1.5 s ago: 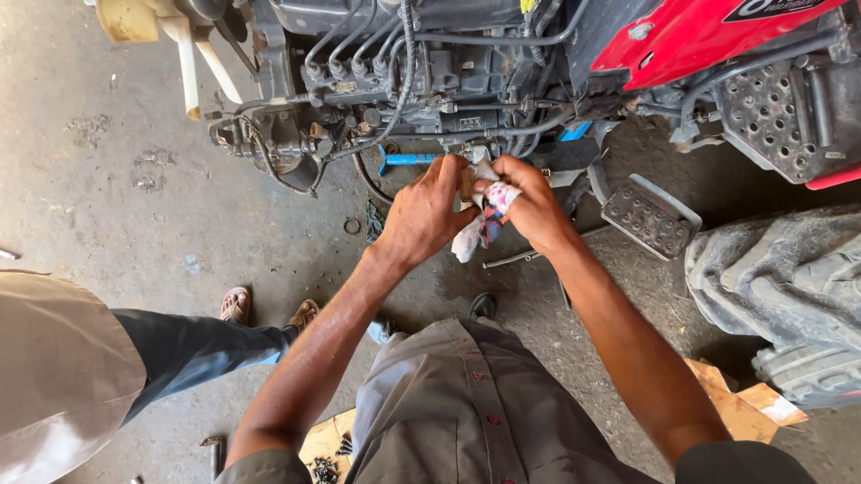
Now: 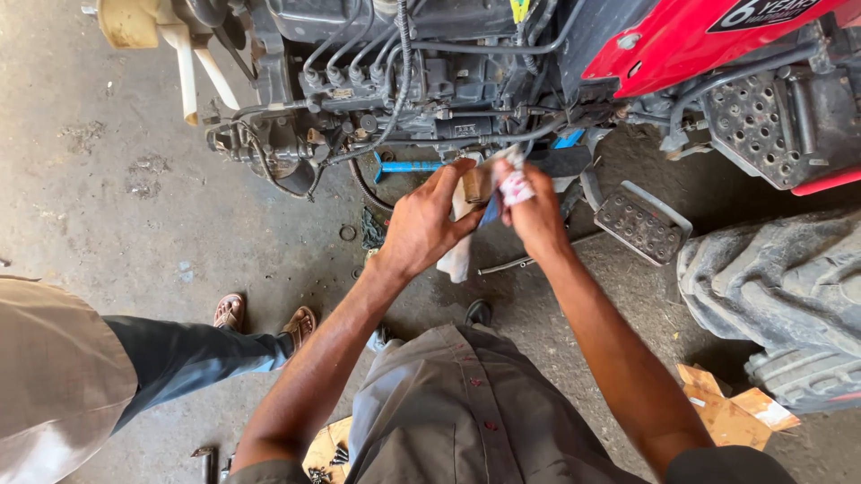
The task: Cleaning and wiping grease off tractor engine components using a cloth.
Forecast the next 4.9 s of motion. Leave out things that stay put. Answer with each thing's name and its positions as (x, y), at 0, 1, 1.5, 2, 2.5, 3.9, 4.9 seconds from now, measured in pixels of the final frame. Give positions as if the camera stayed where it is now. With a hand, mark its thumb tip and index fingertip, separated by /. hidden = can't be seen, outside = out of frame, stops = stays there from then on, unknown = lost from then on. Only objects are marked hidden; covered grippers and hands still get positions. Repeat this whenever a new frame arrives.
stained white and blue cloth rag: (476, 222) (500, 239) (468, 244) (463, 188) (469, 184) (485, 199) (500, 223)
small tan and dark cylindrical engine part: (472, 186) (453, 196) (443, 201) (443, 202) (449, 192) (448, 228) (435, 217)
left hand: (480, 214)/(466, 163) (490, 226)/(490, 161) (414, 174)/(455, 183) (419, 170)/(454, 190) (417, 162)/(454, 181) (456, 201)/(468, 206) (434, 178)/(459, 205)
right hand: (499, 167)/(490, 184) (489, 190)/(480, 182) (469, 203)/(457, 199) (458, 215)/(453, 211) (464, 192)/(462, 195) (505, 180)/(490, 171) (534, 178)/(530, 175)

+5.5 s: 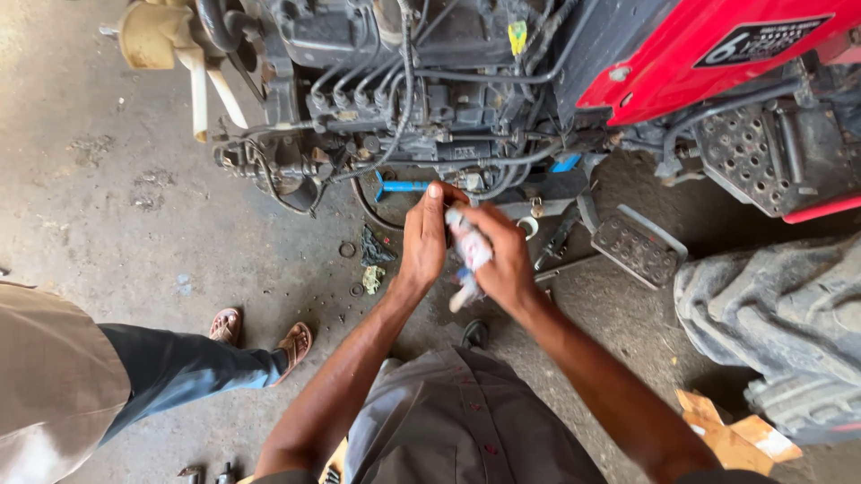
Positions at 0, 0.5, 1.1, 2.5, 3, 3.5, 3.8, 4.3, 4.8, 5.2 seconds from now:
stained white and blue cloth rag: (465, 255) (458, 241) (466, 252) (457, 239) (463, 214) (453, 225) (483, 229) (465, 242) (438, 230) (430, 253)
small tan and dark cylindrical engine part: hidden hidden (449, 223) hidden (438, 216) (437, 218) (436, 220) (440, 245) (426, 258) (413, 266)
left hand: (431, 189)/(462, 205) (426, 187)/(458, 206) (427, 190)/(456, 205) (420, 185)/(455, 181) (416, 185)/(444, 175) (417, 187)/(443, 175) (403, 183)/(452, 191) (428, 188)/(462, 219) (414, 202)/(444, 240) (410, 194)/(446, 232)
right hand: (468, 227)/(461, 206) (461, 230)/(454, 215) (456, 215)/(455, 210) (461, 239)/(451, 207) (469, 223)/(463, 200) (456, 236)/(448, 208) (482, 216)/(477, 194) (450, 221)/(451, 211) (430, 211)/(439, 204) (419, 237)/(420, 225)

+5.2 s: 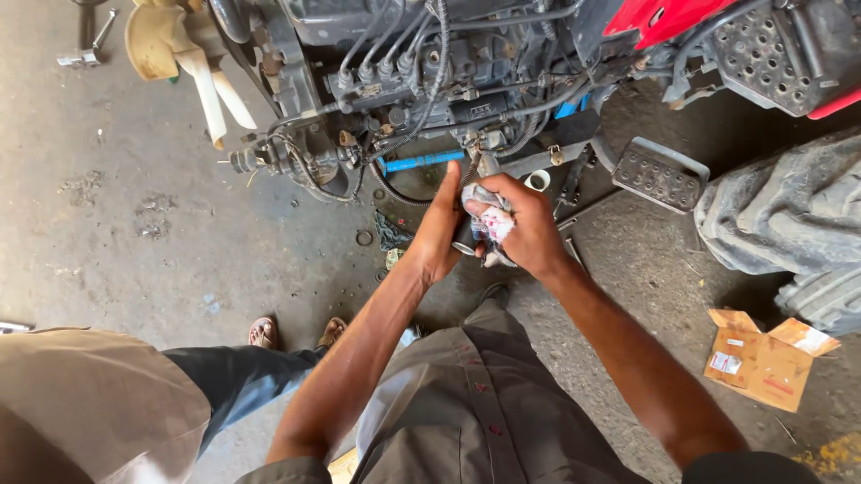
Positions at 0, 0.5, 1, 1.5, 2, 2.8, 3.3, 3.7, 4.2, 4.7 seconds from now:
stained white and blue cloth rag: (484, 219) (506, 205) (512, 182) (510, 147) (512, 169) (543, 171) (545, 163) (514, 198) (519, 219) (514, 241)
small tan and dark cylindrical engine part: (464, 237) (473, 221) (492, 206) (494, 186) (479, 164) (487, 182) (479, 190) (481, 192) (486, 177) (475, 181)
left hand: (451, 163)/(492, 197) (457, 148)/(502, 196) (475, 138)/(518, 184) (469, 134)/(512, 175) (457, 126)/(494, 146) (480, 150)/(502, 160) (466, 149)/(491, 171) (462, 151)/(483, 168) (462, 153)/(492, 162) (462, 186)/(468, 164)
right hand: (471, 205)/(470, 192) (484, 188)/(483, 183) (498, 161)/(496, 158) (500, 146)/(499, 142) (502, 137)/(501, 133) (540, 123)/(534, 117) (534, 151)/(530, 131) (504, 147)/(500, 141) (492, 178)/(484, 166) (489, 188)/(484, 184)

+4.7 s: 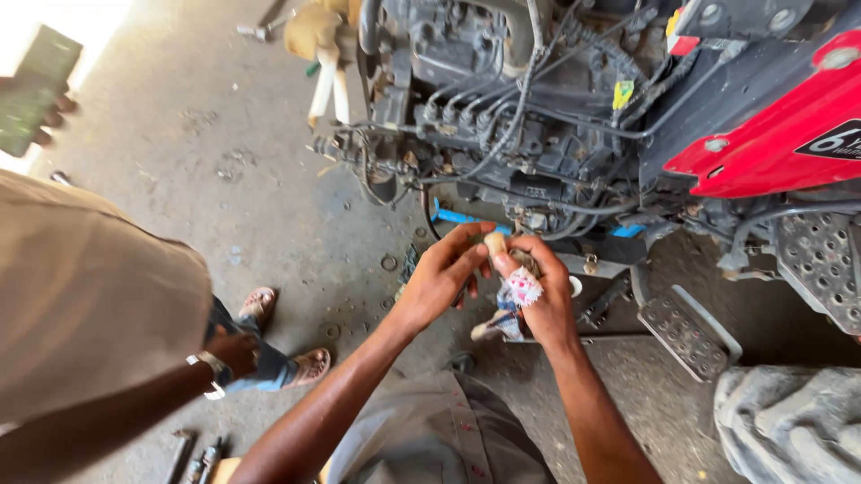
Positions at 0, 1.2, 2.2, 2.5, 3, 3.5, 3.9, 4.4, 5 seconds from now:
stained white and blue cloth rag: (506, 315) (550, 329) (498, 288) (479, 262) (475, 272) (484, 283) (482, 264) (485, 254) (511, 267)
small tan and dark cylindrical engine part: (494, 247) (504, 293) (445, 246) (447, 242) (452, 253) (459, 256) (456, 255) (460, 254) (470, 256)
left hand: (480, 247)/(494, 232) (496, 300)/(500, 284) (442, 225)/(459, 227) (443, 223)/(466, 217) (451, 230)/(467, 227) (453, 230)/(468, 229) (454, 230)/(467, 231) (459, 226)/(473, 228) (468, 230)/(482, 229)
right hand: (503, 259)/(501, 254) (517, 311)/(514, 286) (488, 242)/(481, 233) (483, 220)/(482, 208) (468, 236)/(470, 227) (482, 248)/(481, 240) (469, 252)/(473, 236) (473, 247)/(477, 231) (513, 231)/(521, 229)

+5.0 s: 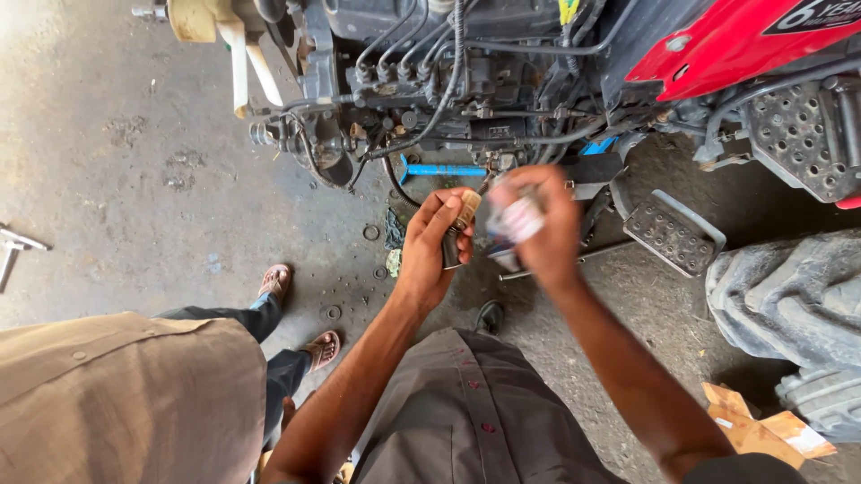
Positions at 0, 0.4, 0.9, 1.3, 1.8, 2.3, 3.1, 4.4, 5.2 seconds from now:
stained white and blue cloth rag: (504, 229) (523, 257) (492, 205) (508, 209) (476, 219) (500, 219) (516, 212) (475, 238) (507, 233)
small tan and dark cylindrical engine part: (459, 225) (462, 207) (461, 214) (459, 207) (454, 207) (474, 224) (466, 236) (459, 251) (446, 235)
left hand: (451, 199)/(465, 193) (452, 182)/(465, 178) (456, 184)/(468, 181) (452, 181)/(469, 175) (447, 182)/(469, 169) (464, 193)/(486, 189) (447, 185)/(485, 221) (441, 198)/(469, 239) (441, 200)/(469, 216)
right hand: (498, 191)/(506, 186) (507, 204)/(499, 204) (482, 210)/(483, 190) (504, 193)/(498, 172) (483, 240)/(466, 201) (492, 220)/(482, 166) (512, 192)/(515, 166) (468, 225)/(462, 211) (520, 178)/(506, 170)

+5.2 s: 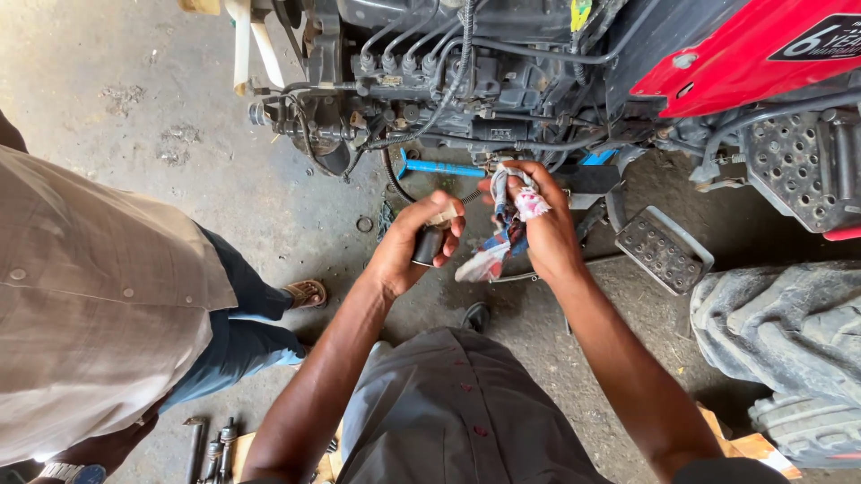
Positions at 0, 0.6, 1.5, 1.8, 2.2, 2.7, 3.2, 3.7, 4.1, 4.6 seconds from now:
stained white and blue cloth rag: (496, 233) (499, 208) (507, 224) (495, 228) (512, 231) (460, 269) (468, 261) (467, 251) (470, 246) (482, 238)
small tan and dark cylindrical engine part: (436, 230) (446, 233) (463, 237) (446, 219) (448, 222) (450, 225) (460, 223) (462, 215) (440, 208) (412, 199)
left hand: (433, 194)/(460, 213) (441, 210)/(444, 209) (483, 232)/(483, 206) (467, 218)/(465, 202) (477, 220)/(482, 219) (440, 183)/(453, 210) (454, 181)/(464, 211) (460, 187)/(472, 212) (485, 195)/(462, 201) (417, 166)/(425, 194)
right hand: (513, 179)/(500, 171) (544, 190)/(537, 181) (513, 209)/(496, 189) (533, 208)/(523, 200) (562, 181)/(562, 163) (473, 237)/(477, 182) (476, 241)/(487, 181) (480, 231)/(491, 174) (487, 216)/(490, 168) (537, 205)/(534, 163)

